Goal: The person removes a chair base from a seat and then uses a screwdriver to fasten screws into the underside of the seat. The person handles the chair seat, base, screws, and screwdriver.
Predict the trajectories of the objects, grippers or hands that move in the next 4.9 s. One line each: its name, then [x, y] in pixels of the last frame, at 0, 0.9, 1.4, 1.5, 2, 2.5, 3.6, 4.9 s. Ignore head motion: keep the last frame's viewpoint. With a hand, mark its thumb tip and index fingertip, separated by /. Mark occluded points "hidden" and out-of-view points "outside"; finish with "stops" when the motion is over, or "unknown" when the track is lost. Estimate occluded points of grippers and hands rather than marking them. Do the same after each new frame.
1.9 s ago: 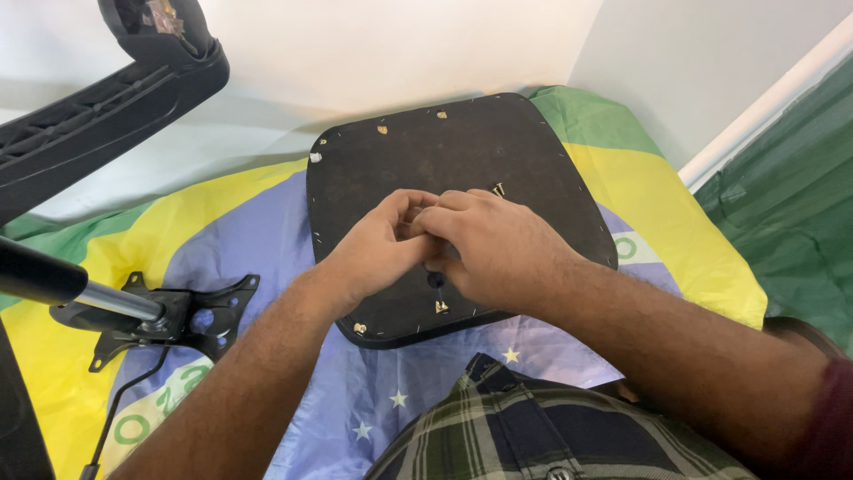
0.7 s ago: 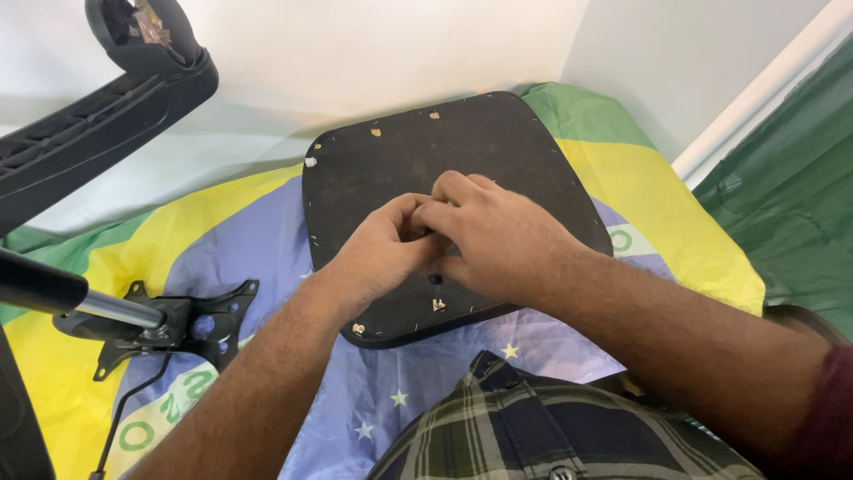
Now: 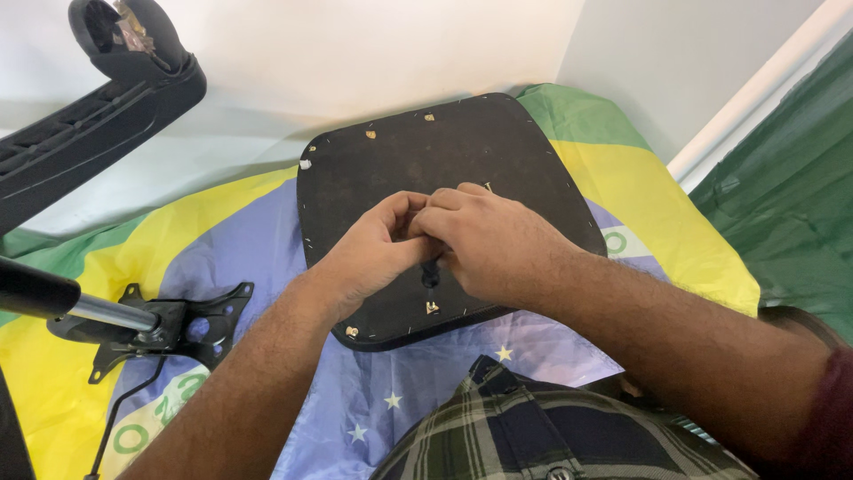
black-handled screwdriver: [429, 273] [427, 273] [432, 271] [432, 270] [423, 269] [426, 274] [427, 278] [451, 272]
left hand: [442, 242]/[444, 211] [432, 237]/[436, 211] [436, 233]/[432, 207] [436, 234]/[443, 224] [430, 233]/[436, 220] [439, 240]/[438, 220] [429, 242]/[420, 242] [421, 314]/[416, 294]
right hand: [448, 262]/[427, 240] [444, 259]/[426, 229] [449, 256]/[425, 240] [444, 262]/[420, 237] [430, 268]/[412, 230] [432, 262]/[420, 232] [431, 265]/[430, 239] [476, 270]/[454, 258]

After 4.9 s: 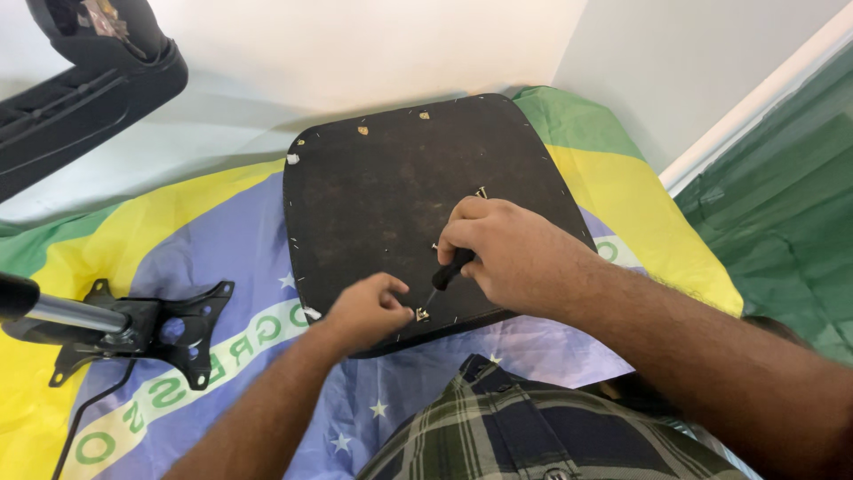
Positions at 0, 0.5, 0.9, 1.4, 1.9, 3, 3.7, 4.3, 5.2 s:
black-handled screwdriver: [444, 276] [438, 276] [438, 276] [430, 280] [419, 281] [421, 283] [442, 283] [459, 270] [461, 274]
left hand: [407, 315]/[402, 294] [423, 322]/[423, 317] [396, 270]/[400, 259] [427, 261]/[440, 246] [427, 239]/[425, 227] [429, 251]/[432, 233] [426, 321]/[427, 292] [434, 315]/[421, 316] [416, 320]/[417, 314]
right hand: [469, 275]/[447, 262] [450, 282]/[430, 256] [448, 284]/[429, 261] [448, 267]/[418, 251] [429, 271]/[406, 238] [428, 274]/[405, 252] [445, 279]/[437, 255] [468, 267]/[463, 247] [467, 271]/[464, 249]

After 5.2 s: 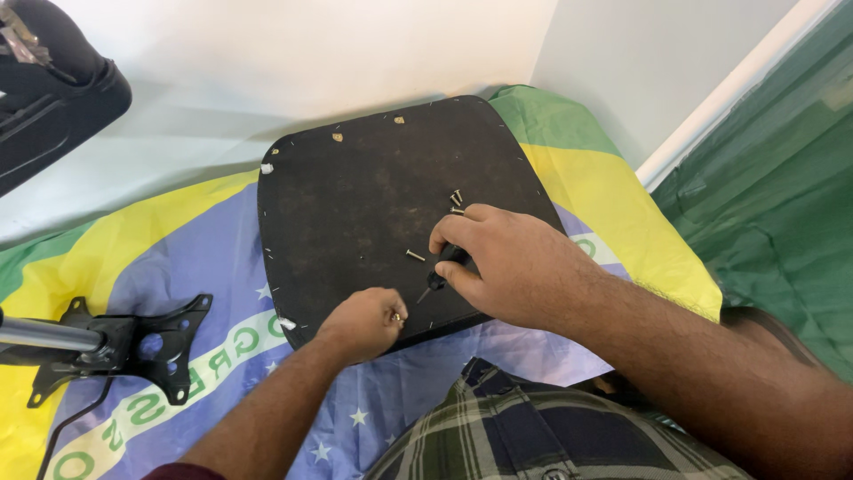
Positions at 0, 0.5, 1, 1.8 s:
left hand: [399, 323]/[400, 316] [415, 327]/[389, 316] [403, 325]/[407, 300] [409, 323]/[399, 318]
right hand: [444, 273]/[441, 251] [438, 283]/[432, 258] [438, 285]/[428, 261] [435, 287]/[427, 263]

